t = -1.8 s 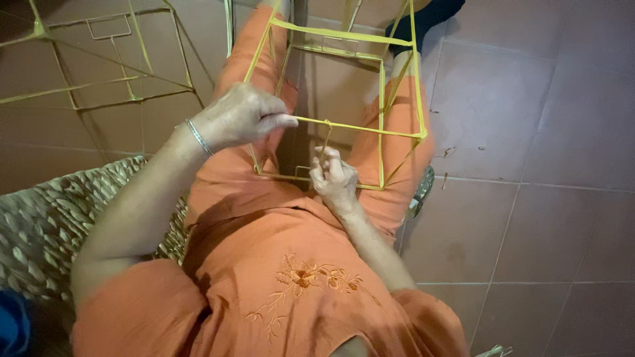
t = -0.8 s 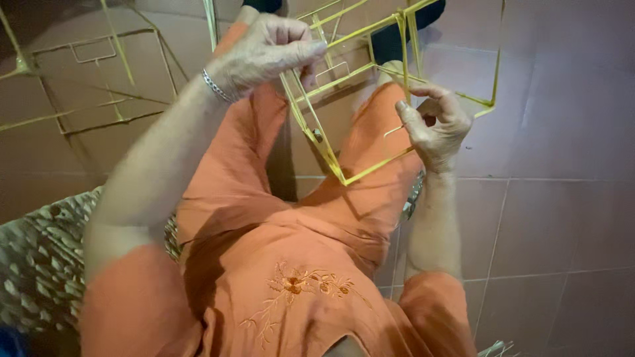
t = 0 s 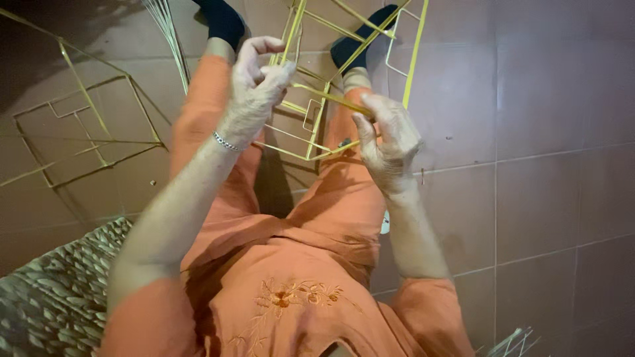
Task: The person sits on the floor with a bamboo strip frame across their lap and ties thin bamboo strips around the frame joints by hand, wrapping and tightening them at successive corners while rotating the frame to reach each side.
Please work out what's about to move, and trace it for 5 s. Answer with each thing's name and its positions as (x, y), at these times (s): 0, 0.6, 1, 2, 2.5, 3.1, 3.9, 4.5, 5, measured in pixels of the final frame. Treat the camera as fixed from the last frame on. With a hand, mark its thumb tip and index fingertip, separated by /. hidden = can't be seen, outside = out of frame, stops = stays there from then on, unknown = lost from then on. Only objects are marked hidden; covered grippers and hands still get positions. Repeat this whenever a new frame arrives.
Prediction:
yellow strip-wrapped box frame: (337, 64) (317, 61) (320, 71) (315, 73) (317, 71) (316, 71) (311, 65) (307, 66) (314, 61)
left hand: (286, 66)/(279, 53) (266, 129)/(254, 107) (274, 147)/(281, 142) (289, 145)/(289, 147) (302, 146)/(312, 125) (321, 149)/(319, 147) (347, 158)/(349, 155) (355, 154)/(341, 164) (351, 146)/(352, 144)
right hand: (355, 112)/(363, 98) (318, 133)/(324, 132) (319, 151)/(326, 144) (326, 149)/(325, 142) (331, 144)/(335, 142) (387, 132)/(372, 119) (373, 128)/(371, 133) (365, 126)/(368, 130) (377, 109)/(371, 103)

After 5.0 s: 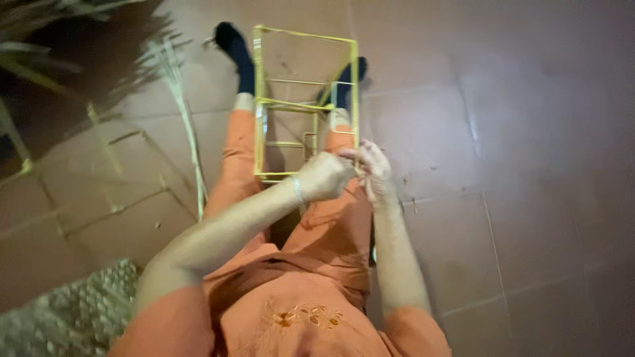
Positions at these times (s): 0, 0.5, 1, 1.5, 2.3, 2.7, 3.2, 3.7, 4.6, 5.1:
yellow strip-wrapped box frame: (303, 109) (303, 97) (304, 96) (271, 90) (258, 93) (250, 96) (247, 101) (253, 112) (251, 118) (251, 118)
left hand: (340, 180)/(341, 178) (358, 167)/(356, 165) (370, 163)/(357, 161) (288, 160)/(285, 157) (208, 142)/(213, 130) (257, 149)/(253, 145) (261, 150)/(256, 148) (258, 166)/(256, 161) (292, 173)/(284, 173) (299, 166)/(282, 172)
right hand: (359, 146)/(354, 141) (363, 133)/(358, 136) (376, 122)/(366, 136) (372, 139)/(364, 145) (286, 142)/(278, 133) (278, 141)/(277, 135) (278, 145)/(283, 133) (312, 159)/(315, 152) (331, 158)/(322, 156) (331, 140)/(325, 151)

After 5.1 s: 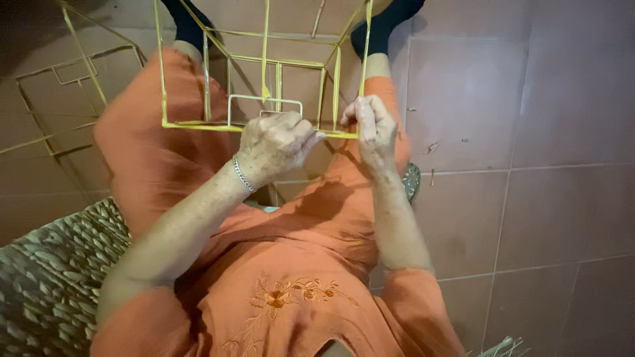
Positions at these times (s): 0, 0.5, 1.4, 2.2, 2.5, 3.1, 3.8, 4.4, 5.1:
yellow strip-wrapped box frame: (270, 61) (270, 69) (271, 44) (276, 46) (273, 61) (280, 69) (321, 67) (347, 68) (272, 78)
left hand: (321, 134)/(300, 138) (324, 139)/(303, 143) (318, 120)/(320, 113) (325, 121)/(318, 119) (310, 132)/(306, 112) (200, 135)/(177, 113) (240, 113)/(243, 114) (280, 101)/(280, 90) (273, 143)/(271, 137)
right hand: (362, 102)/(353, 115) (367, 26)/(361, 47) (367, 89)/(353, 91) (356, 108)/(351, 115) (356, 121)/(352, 125) (359, 119)/(368, 107) (443, 101)/(427, 89) (482, 128)/(467, 110) (385, 141)/(385, 134)

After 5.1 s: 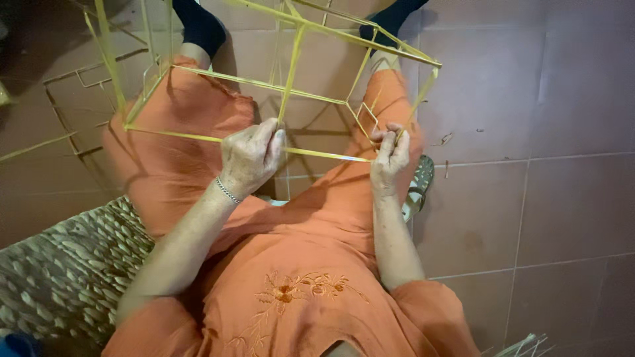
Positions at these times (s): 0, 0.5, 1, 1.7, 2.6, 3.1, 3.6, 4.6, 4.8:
yellow strip-wrapped box frame: (278, 69) (279, 78) (277, 81) (271, 71) (254, 63) stops
left hand: (279, 133)/(277, 127) (282, 139)/(282, 135) (285, 146)/(276, 134) (287, 135)/(277, 130) (298, 78)/(291, 79) (290, 73)/(298, 76) (298, 71)/(304, 83) (291, 77)/(284, 79) (287, 80)/(283, 77)
right hand: (393, 130)/(392, 123) (306, 128)/(309, 112) (297, 98)/(300, 92) (299, 81)/(298, 78) (306, 74)/(306, 60) (301, 74)/(304, 64) (299, 70)/(303, 66) (298, 86)/(293, 64) (298, 69)/(296, 71)

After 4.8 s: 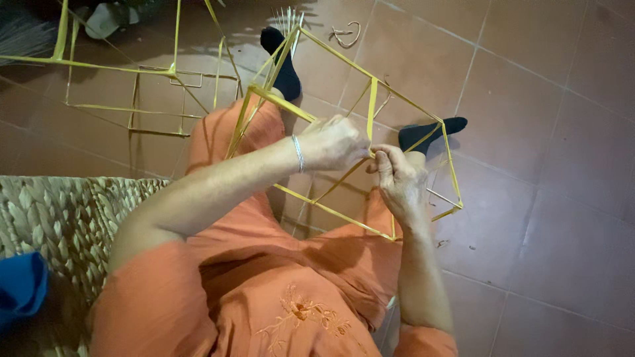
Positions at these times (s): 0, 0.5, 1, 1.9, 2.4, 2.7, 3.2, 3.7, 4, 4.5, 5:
yellow strip-wrapped box frame: (342, 134) (342, 133) (342, 135) (347, 140) (348, 139) (344, 136) (343, 140) (347, 152) (346, 153) (347, 152) (353, 141)
left hand: (359, 156)/(356, 151) (360, 150)/(355, 138) (362, 160)/(353, 151) (310, 139)/(306, 135) (311, 138)/(297, 140) (303, 97)/(296, 95) (275, 120)/(265, 119) (337, 184)/(343, 173) (349, 179)/(333, 174) (357, 189)/(334, 182) (350, 204)/(330, 199)
right hand: (379, 153)/(376, 153) (379, 158)/(375, 165) (370, 162)/(375, 151) (350, 168)/(358, 166) (343, 165)/(358, 170) (346, 161)/(358, 165) (353, 167)/(360, 165) (359, 186)/(365, 168) (399, 206)/(402, 200) (441, 235)/(453, 224) (461, 224)/(449, 219)

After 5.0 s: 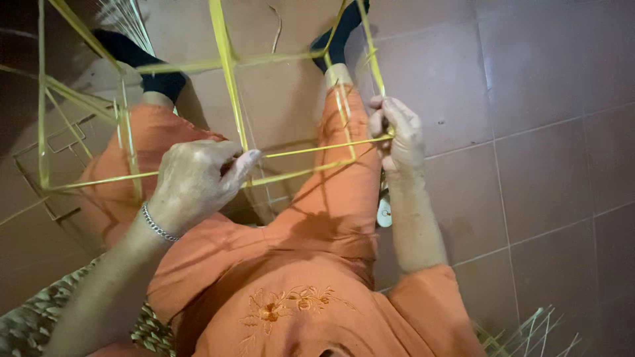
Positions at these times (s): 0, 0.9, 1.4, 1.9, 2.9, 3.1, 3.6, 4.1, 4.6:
yellow strip-wrapped box frame: (223, 89) (256, 76) (272, 77) (236, 82) (215, 119) (215, 128) (200, 129) (197, 128) (219, 112)
left hand: (257, 156)/(240, 162) (230, 109)/(230, 104) (236, 67)/(237, 69) (248, 73)/(255, 75) (249, 132)/(256, 130) (258, 141)/(264, 136) (225, 150)/(230, 151) (232, 162)/(239, 163) (256, 184)/(253, 166)
right hand: (389, 101)/(376, 103) (371, 127)/(360, 142) (386, 139)/(378, 155) (367, 114)/(361, 106) (240, 108)/(246, 111) (244, 105)/(253, 115) (211, 121)/(202, 115) (205, 114)/(201, 104) (238, 75)/(238, 74)

